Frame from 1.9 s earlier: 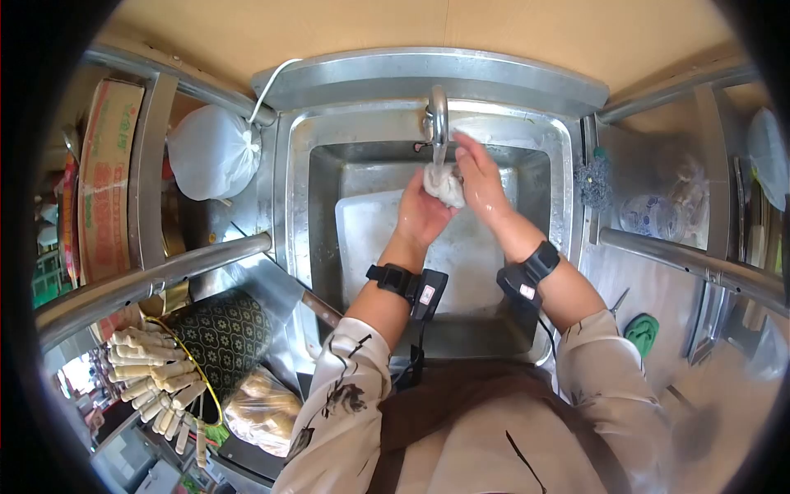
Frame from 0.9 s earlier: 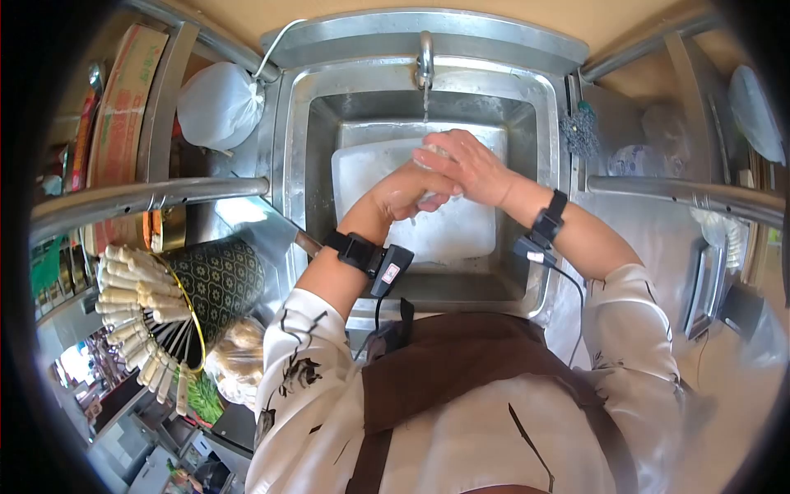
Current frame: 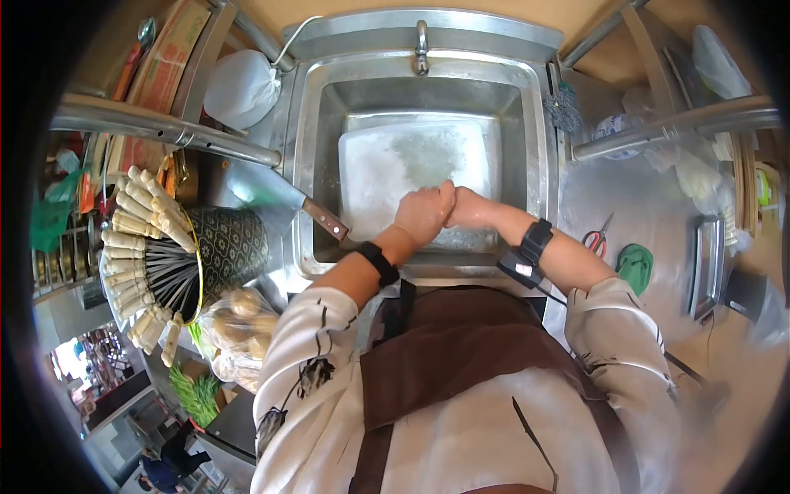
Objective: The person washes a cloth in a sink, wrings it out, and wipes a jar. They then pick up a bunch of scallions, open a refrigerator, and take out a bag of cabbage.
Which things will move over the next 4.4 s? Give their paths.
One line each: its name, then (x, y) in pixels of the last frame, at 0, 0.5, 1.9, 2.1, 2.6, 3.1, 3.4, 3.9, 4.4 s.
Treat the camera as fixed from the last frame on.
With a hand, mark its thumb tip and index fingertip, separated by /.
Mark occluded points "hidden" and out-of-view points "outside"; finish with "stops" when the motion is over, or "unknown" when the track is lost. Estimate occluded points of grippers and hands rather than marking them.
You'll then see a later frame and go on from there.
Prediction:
white cloth: (441, 163) (449, 185) (588, 282) (687, 365) (702, 404) (568, 289) (734, 385) (594, 294) (625, 343)
left hand: (439, 207)/(442, 189) (416, 166)/(428, 175) (426, 180)/(543, 139) outside/(764, 286) unknown
right hand: (445, 226)/(439, 211) (469, 200)/(462, 180) (537, 246)/(551, 220) (497, 334)/(496, 301) (485, 321)/(471, 291) (536, 307)/(519, 275) (546, 311)/(522, 282) (598, 336)/(574, 305) (614, 348)/(578, 335)

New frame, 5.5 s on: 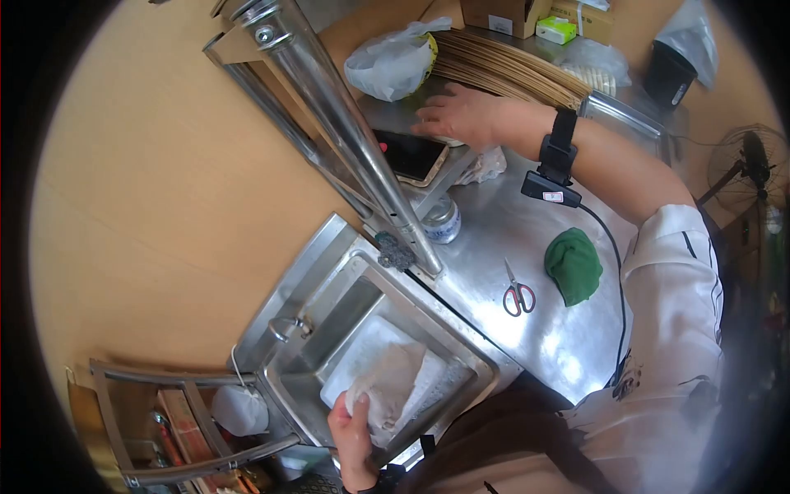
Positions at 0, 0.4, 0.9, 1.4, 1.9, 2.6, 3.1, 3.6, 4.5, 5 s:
white cloth: (385, 380) (369, 398) (389, 349) (434, 87) hidden hidden hidden hidden hidden hidden
green cloth: (573, 264) (573, 264) (573, 264) (573, 264) (568, 263) (523, 248) (519, 214) (449, 333) (385, 387) (385, 387)
red and gold jar lid: hidden hidden hidden hidden hidden hidden (424, 283) (424, 283) (467, 206) hidden
round white plastic dish: (447, 136) (436, 97) (427, 113) hidden hidden hidden hidden hidden hidden hidden
left hand: (363, 397)/(365, 389) (353, 389)/(356, 380) (389, 385)/(381, 356) (384, 363)/(369, 336) (375, 394)/(373, 387) (374, 433)/(374, 427) (376, 412)/(377, 406) (375, 408)/(377, 399) (391, 414)/(389, 408) (394, 415)/(390, 410)
right hand: (473, 141)/(418, 129) (430, 110)/(445, 71) (447, 349)/(402, 304) (448, 81)/(445, 59) (559, 267)/(562, 239) (519, 243)/(521, 229) (558, 182)/(550, 178) (406, 333)/(401, 326) (461, 224)/(465, 194) (440, 226)/(438, 218)

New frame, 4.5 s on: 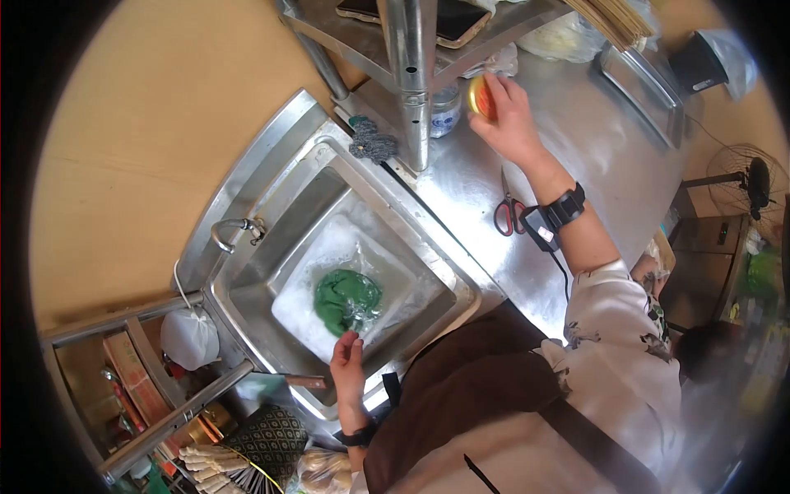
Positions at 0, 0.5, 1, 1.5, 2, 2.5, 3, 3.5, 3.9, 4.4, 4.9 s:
green cloth: (347, 301) (347, 301) (347, 301) (339, 286) (323, 317) (310, 308) (317, 313) (331, 310) (309, 317) (333, 292) (365, 308)
red and gold jar lid: (483, 98) hidden hidden hidden hidden hidden hidden (409, 97) stops
left hand: (356, 341)/(353, 332) (359, 343)/(354, 335) (336, 328)/(333, 323) (334, 313)/(335, 318) (305, 325)/(314, 312) (289, 329)/(301, 316) (296, 327)/(302, 311) (316, 318)/(323, 303) (293, 330)/(306, 318) (340, 305)/(343, 306) (341, 327)/(353, 324)
right hand: (474, 116)/(484, 83) (442, 114)/(441, 105) (362, 296)/(340, 285) (354, 288)/(354, 283) (298, 335)/(301, 329) (294, 329)/(290, 316) (296, 327)/(292, 309) (300, 300)/(306, 301) (273, 320)/(278, 322) (305, 306)/(313, 299) (336, 287)/(351, 293)

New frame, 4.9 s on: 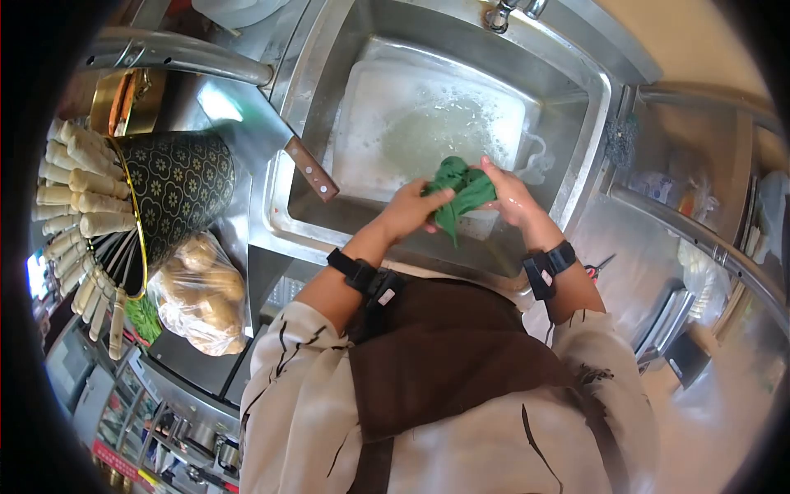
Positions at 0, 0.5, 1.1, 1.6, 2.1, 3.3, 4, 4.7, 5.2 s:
green cloth: (459, 193) (454, 149) (430, 133) (436, 129) (430, 127) (433, 194) (409, 212) (450, 168) (484, 233)
left hand: (450, 190)/(445, 194) (402, 176)/(399, 176) (410, 142)/(411, 157) (423, 125)/(428, 128) (420, 148)/(408, 154) (465, 184)/(472, 179) (453, 193)/(458, 195) (463, 192)/(449, 182) (501, 201)/(513, 230)
right hand: (484, 156)/(470, 170) (443, 172)/(437, 148) (428, 145)/(431, 140) (415, 151)/(429, 166) (447, 146)/(453, 133) (455, 146)/(441, 143) (466, 175)/(476, 123) (443, 158)/(452, 155) (533, 183)/(486, 143)

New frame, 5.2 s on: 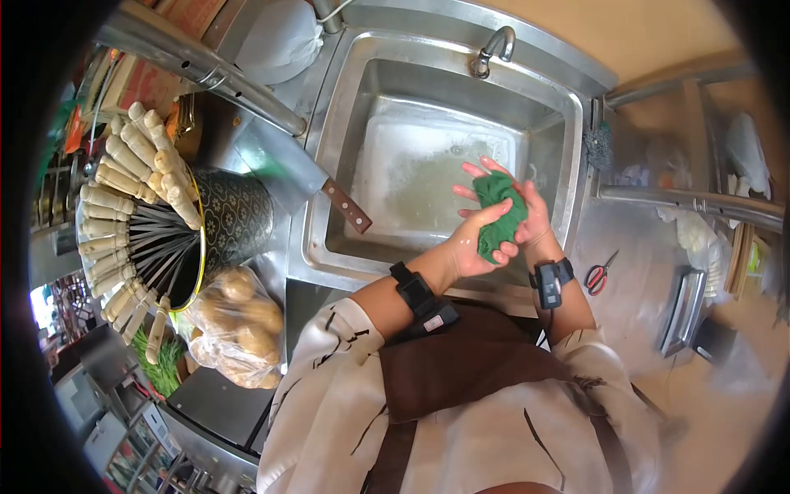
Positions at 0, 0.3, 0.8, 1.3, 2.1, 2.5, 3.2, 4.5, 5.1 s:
green cloth: (499, 212) (504, 223) (475, 194) (485, 235) (612, 303) (608, 296) (599, 310) stops
bunch of scallions: (174, 308) (174, 308) (174, 308) (174, 308) (174, 308) (174, 308) (174, 308) (174, 286) (163, 342)
left hand: (507, 200)/(521, 223) (523, 232)/(518, 240) (485, 236)/(464, 212) (501, 245)/(500, 241) (489, 354)/(486, 332) (445, 389)/(444, 365) (242, 430)/(217, 429) (178, 303)/(168, 291) (161, 345)/(161, 328)
right hand: (527, 180)/(488, 160) (496, 190)/(507, 189) (471, 193)/(481, 192) (523, 244)/(511, 233) (600, 329)/(618, 319) (622, 308)/(643, 307) (260, 435)/(254, 421) (202, 385)/(201, 375) (175, 379)/(172, 371)

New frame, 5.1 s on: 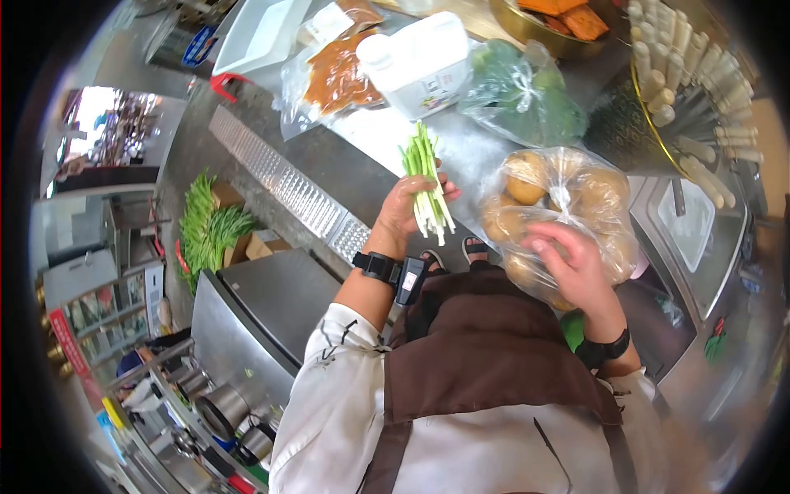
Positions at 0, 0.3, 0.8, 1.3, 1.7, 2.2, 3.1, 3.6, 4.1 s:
bunch of scallions: (425, 183) (357, 201) (201, 244) (183, 208) (155, 184) (142, 161) (131, 198) (116, 222) (113, 261)
left hand: (432, 184)/(438, 163) (359, 200)/(363, 172) (194, 248)/(195, 226) (179, 207)/(180, 200) (152, 180)/(156, 177) (139, 158)/(142, 155) (129, 199)/(131, 199) (114, 222)/(116, 224) (112, 262)/(114, 262)
right hand: (539, 245)/(532, 230) (437, 234)/(431, 229) (225, 253)/(226, 249) (193, 201)/(195, 198) (165, 172)/(167, 168) (149, 139)/(150, 141) (114, 158)/(116, 161) (83, 191)/(83, 193) (81, 236)/(82, 237)

